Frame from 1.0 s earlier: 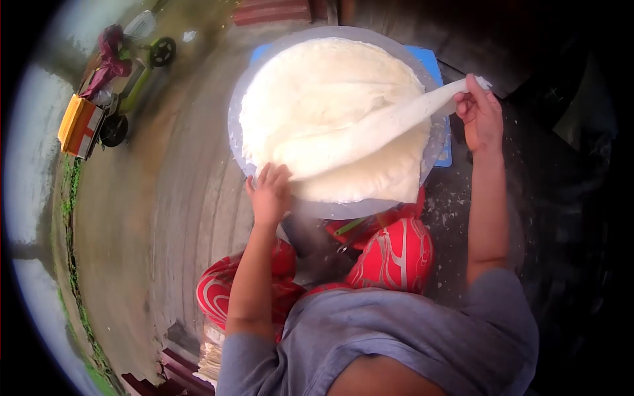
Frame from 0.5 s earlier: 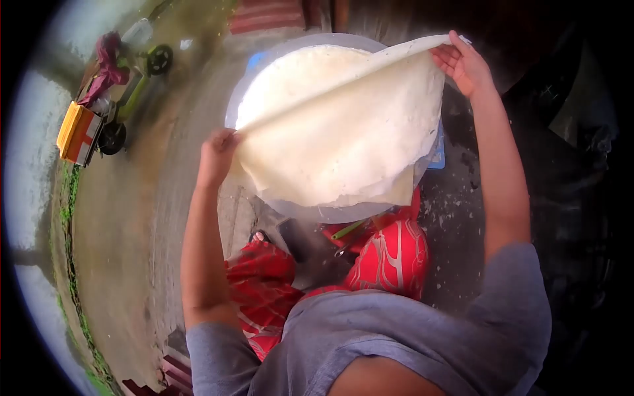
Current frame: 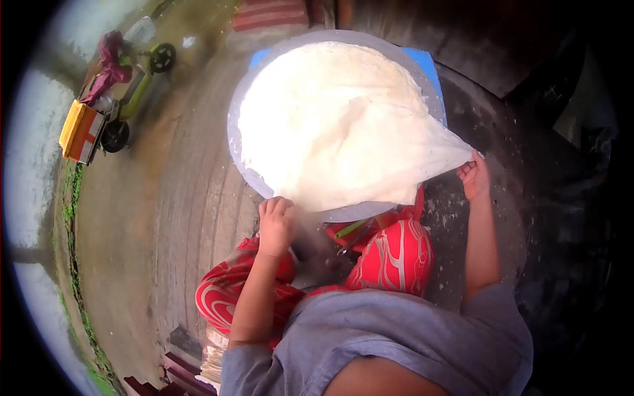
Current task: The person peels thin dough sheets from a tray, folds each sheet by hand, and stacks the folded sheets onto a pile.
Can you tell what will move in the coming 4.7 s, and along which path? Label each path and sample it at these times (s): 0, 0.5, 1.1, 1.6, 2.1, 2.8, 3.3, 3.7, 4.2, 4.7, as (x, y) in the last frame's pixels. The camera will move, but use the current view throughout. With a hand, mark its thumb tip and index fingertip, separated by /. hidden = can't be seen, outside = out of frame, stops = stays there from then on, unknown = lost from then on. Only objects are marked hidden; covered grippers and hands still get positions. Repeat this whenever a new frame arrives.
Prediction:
thin white dough sheet: (365, 153) (371, 165) (363, 145) (342, 114) (360, 149) (380, 149) (345, 145) (333, 150) (325, 153) (363, 139)
left hand: (296, 212)/(297, 208) (309, 226)/(296, 196) (240, 156)/(243, 152) (242, 163)/(248, 153) (338, 198)/(344, 175) (385, 103)/(384, 94) (411, 207)/(408, 182) (307, 195)/(284, 182) (272, 195)/(270, 194) (387, 181)/(381, 167)
right hand: (475, 150)/(468, 149) (455, 166)/(454, 165) (480, 68)/(473, 71) (455, 111)/(446, 108) (448, 161)/(447, 158) (452, 164)/(452, 156) (376, 162)/(381, 158) (374, 139)/(378, 117) (363, 170)/(356, 153) (389, 147)/(386, 147)

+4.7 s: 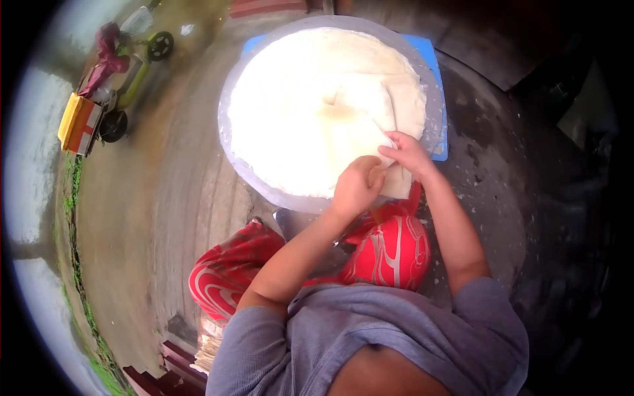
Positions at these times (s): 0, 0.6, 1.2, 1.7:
thin white dough sheet: (357, 129) (359, 132) (335, 140) (184, 365)
left hand: (381, 174)/(375, 159) (348, 124)/(341, 116) (305, 180)/(306, 171) (178, 376)/(170, 347)
right hand: (384, 138)/(381, 137) (387, 156)/(401, 130) (349, 135)/(351, 112) (163, 369)/(145, 326)

